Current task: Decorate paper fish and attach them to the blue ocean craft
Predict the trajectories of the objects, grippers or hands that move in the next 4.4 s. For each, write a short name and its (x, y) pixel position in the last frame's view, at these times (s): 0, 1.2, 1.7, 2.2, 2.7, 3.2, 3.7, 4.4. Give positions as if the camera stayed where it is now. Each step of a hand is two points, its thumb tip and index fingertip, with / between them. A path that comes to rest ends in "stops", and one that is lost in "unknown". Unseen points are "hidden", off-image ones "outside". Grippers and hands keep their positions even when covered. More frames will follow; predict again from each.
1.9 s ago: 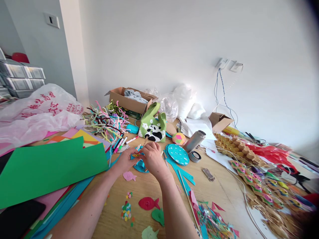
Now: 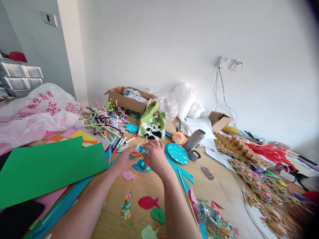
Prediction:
right hand: (142, 151)/(141, 150) (149, 148)/(148, 147) (148, 148)/(148, 146) (141, 154)/(139, 154) stops

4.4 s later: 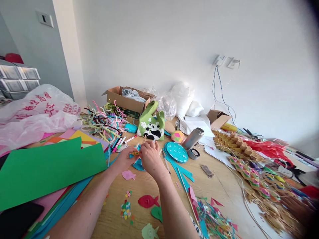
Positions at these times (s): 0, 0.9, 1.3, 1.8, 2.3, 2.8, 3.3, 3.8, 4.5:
right hand: (141, 153)/(139, 153) (150, 142)/(150, 143) (145, 147)/(145, 148) (143, 153)/(142, 154) stops

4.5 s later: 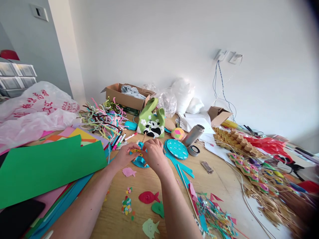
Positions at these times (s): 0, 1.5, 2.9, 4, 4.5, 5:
left hand: (141, 153)/(140, 151) (142, 152)/(140, 149) (130, 132)/(129, 131) (124, 173)/(125, 175) (126, 173)/(126, 174) (125, 171)/(127, 175)
right hand: (143, 151)/(142, 152) (153, 139)/(153, 140) (181, 130)/(179, 130) (189, 137)/(185, 137) stops

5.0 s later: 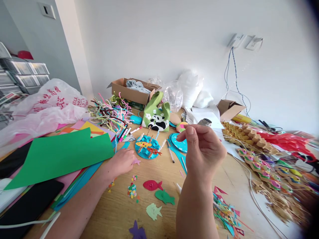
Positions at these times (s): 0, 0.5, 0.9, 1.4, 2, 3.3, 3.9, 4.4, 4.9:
light pink paper fish: (135, 161) (135, 160) (138, 159) (142, 150) (142, 128) (143, 132) stops
left hand: (131, 161)/(133, 165) (130, 159)/(130, 163) (133, 157)/(135, 159) (139, 153)/(139, 154) (139, 128)/(142, 126) (142, 140)/(144, 133) (144, 139)/(145, 133) (145, 137)/(145, 134) (146, 136)/(145, 134)
right hand: (189, 127)/(185, 129) (172, 131)/(170, 131) (139, 154)/(139, 156) (146, 152)/(144, 155) (151, 131)/(153, 134) (147, 135)/(147, 136) stops

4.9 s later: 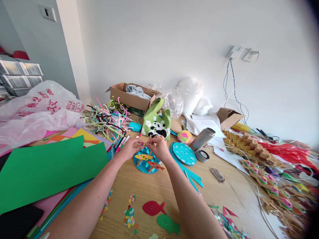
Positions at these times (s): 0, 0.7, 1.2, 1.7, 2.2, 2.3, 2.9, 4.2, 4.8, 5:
light pink paper fish: (144, 143) (143, 144) (138, 143) (136, 144) (138, 143) (138, 143) (138, 144) (138, 143) stops
right hand: (146, 144)/(146, 146) (146, 144)/(146, 145) (158, 136)/(159, 133) (177, 140)/(175, 137) (149, 145)/(149, 145) (147, 147)/(148, 145) (154, 144)/(152, 144) (143, 144)/(144, 141) (144, 141)/(143, 144) (144, 142)/(143, 144)

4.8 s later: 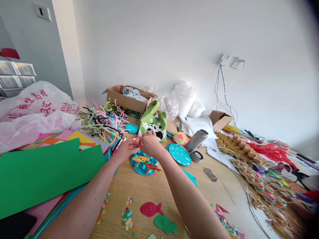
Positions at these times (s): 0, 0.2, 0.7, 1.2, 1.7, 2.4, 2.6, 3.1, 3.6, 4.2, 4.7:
right hand: (141, 143)/(140, 145) (141, 143)/(140, 146) (138, 146)/(139, 146) (140, 146)/(139, 146) (140, 146)/(140, 147) (140, 146)/(139, 147) (140, 146)/(140, 147) (139, 147)/(137, 145) (154, 137)/(152, 135) (175, 146)/(171, 144) (179, 146)/(174, 144)

